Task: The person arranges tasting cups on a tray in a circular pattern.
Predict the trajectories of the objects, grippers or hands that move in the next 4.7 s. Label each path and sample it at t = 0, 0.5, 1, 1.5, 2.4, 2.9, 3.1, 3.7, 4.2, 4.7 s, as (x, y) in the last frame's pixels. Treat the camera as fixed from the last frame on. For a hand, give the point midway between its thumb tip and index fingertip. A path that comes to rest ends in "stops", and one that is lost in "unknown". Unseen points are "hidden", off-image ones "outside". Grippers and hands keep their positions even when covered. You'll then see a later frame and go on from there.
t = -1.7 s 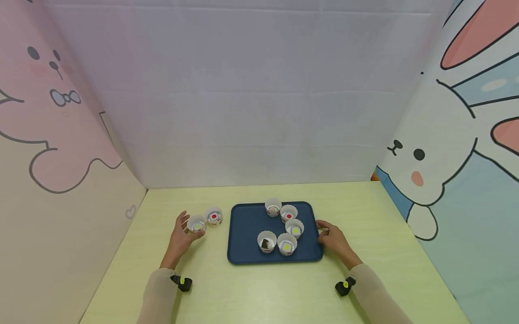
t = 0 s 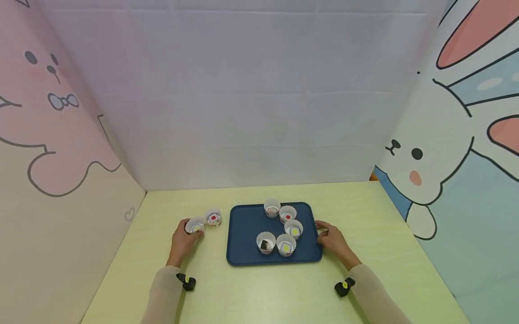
white tasting cup with yellow item: (195, 227) (189, 227) (187, 223) (193, 215) (216, 209) (230, 212) (235, 215) (245, 224) (248, 227) (250, 229)
left hand: (194, 226) (189, 226) (187, 221) (194, 214) (218, 207) (232, 212) (237, 215) (246, 224) (249, 226) (250, 228)

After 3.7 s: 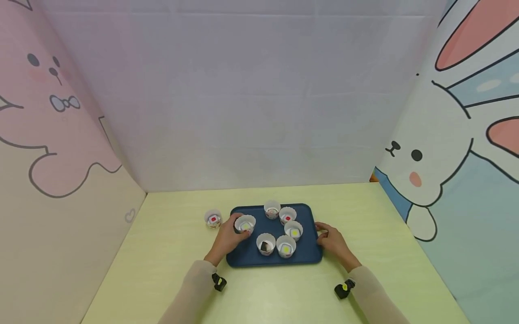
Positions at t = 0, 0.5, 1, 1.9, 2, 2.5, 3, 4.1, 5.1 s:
white tasting cup with yellow item: (245, 225) (248, 229) (250, 230) (253, 233) stops
left hand: (246, 225) (249, 228) (250, 229) (253, 232) (253, 232) (250, 233) (245, 228) (220, 210) (207, 212)

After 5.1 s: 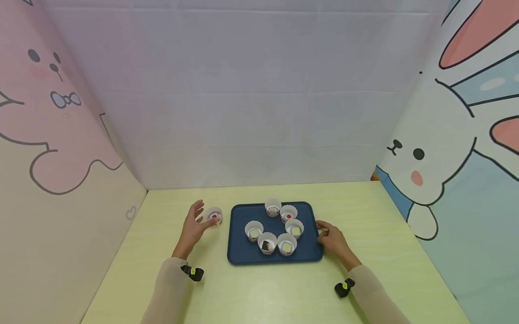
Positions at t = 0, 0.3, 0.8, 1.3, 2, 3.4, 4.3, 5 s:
white tasting cup with red item: (214, 216) (214, 216) (214, 216) (213, 215) (213, 215) (211, 211) (225, 204) (238, 206)
left hand: (208, 210) (208, 212) (212, 214) (213, 216) (213, 216) (212, 211) (226, 204) (239, 205)

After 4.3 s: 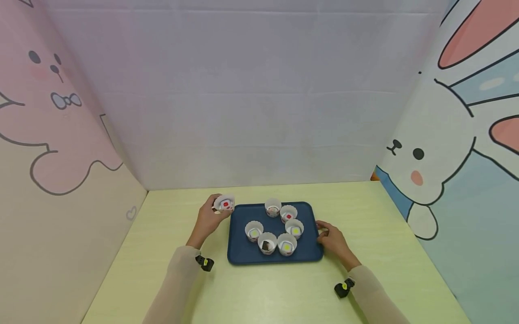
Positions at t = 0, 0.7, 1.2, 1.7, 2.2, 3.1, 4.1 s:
white tasting cup with red item: (225, 204) (238, 206) (243, 208) (247, 210) (249, 212) (258, 215) (258, 215)
left hand: (226, 204) (239, 205) (244, 208) (248, 211) (248, 213) (251, 214) (243, 211)

